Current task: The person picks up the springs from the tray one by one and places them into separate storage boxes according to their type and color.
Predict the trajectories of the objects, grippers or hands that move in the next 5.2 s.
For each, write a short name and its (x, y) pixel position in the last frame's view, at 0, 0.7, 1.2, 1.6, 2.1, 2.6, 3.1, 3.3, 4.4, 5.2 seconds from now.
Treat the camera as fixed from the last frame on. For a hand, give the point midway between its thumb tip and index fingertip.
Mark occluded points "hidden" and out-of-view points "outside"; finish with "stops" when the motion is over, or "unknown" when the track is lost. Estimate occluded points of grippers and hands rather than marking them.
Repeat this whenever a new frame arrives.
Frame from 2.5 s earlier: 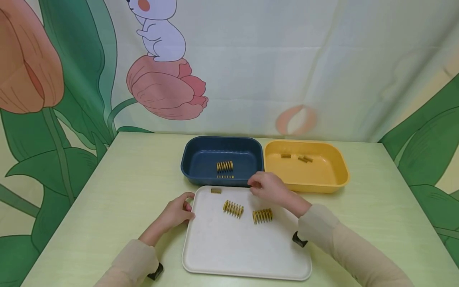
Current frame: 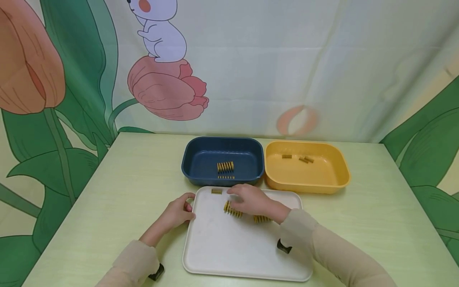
right hand: (224, 193) (221, 193) (218, 193) (216, 192) (215, 191) (215, 189) (213, 191) stops

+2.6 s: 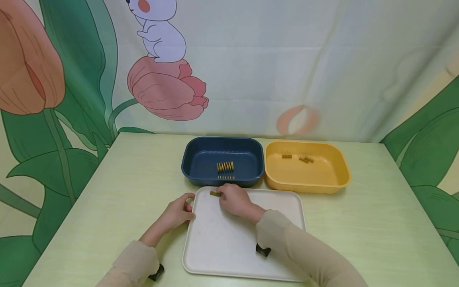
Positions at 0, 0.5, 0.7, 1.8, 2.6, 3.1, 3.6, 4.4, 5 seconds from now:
small yellow spring: (215, 194) (215, 196) (214, 197) (212, 198) (211, 198) (212, 197) (213, 196) (219, 195) (226, 192)
right hand: (215, 189) (213, 191) (213, 192) (212, 193) (210, 192) (212, 191) (214, 190) (219, 190) (224, 188)

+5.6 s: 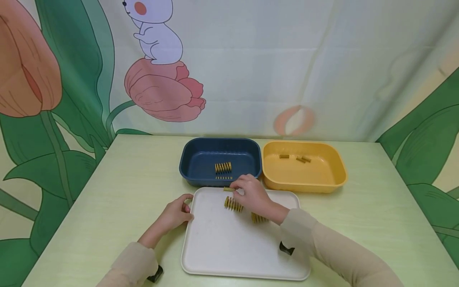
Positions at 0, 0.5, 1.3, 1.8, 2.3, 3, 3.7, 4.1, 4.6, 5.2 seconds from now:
small yellow spring: (229, 190) (234, 188) (241, 185) (244, 184) (247, 180) (252, 176) (258, 172) (261, 169) (266, 167) (270, 166)
right hand: (227, 185) (232, 184) (237, 182) (240, 180) (244, 177) (248, 173) (253, 170) (256, 168) (260, 166) (263, 164)

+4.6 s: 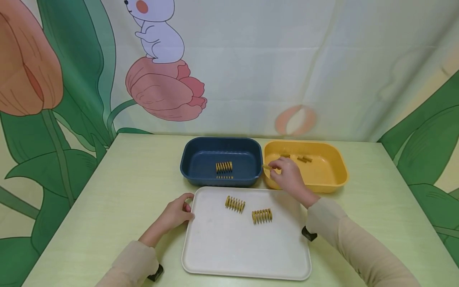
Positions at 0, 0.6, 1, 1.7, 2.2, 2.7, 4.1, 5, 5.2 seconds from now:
small yellow spring: (267, 167) (271, 165) (272, 165) (274, 164) (275, 162) (278, 161) (280, 164) stops
right hand: (261, 166) (264, 163) (266, 163) (267, 163) (269, 161) (271, 160) stops

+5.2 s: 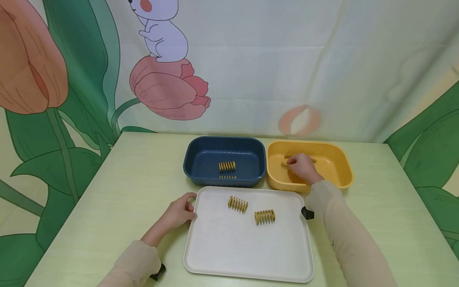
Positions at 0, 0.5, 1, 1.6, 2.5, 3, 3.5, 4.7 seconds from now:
right hand: (277, 163) (274, 165) (274, 166) (273, 166) (275, 164) (276, 165) (275, 166) (275, 174)

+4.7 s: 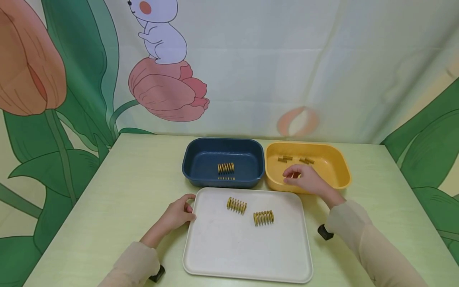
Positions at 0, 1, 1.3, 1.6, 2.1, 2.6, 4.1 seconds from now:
right hand: (273, 175) (277, 178) (278, 178) (278, 181) (279, 190) (281, 197) (286, 202)

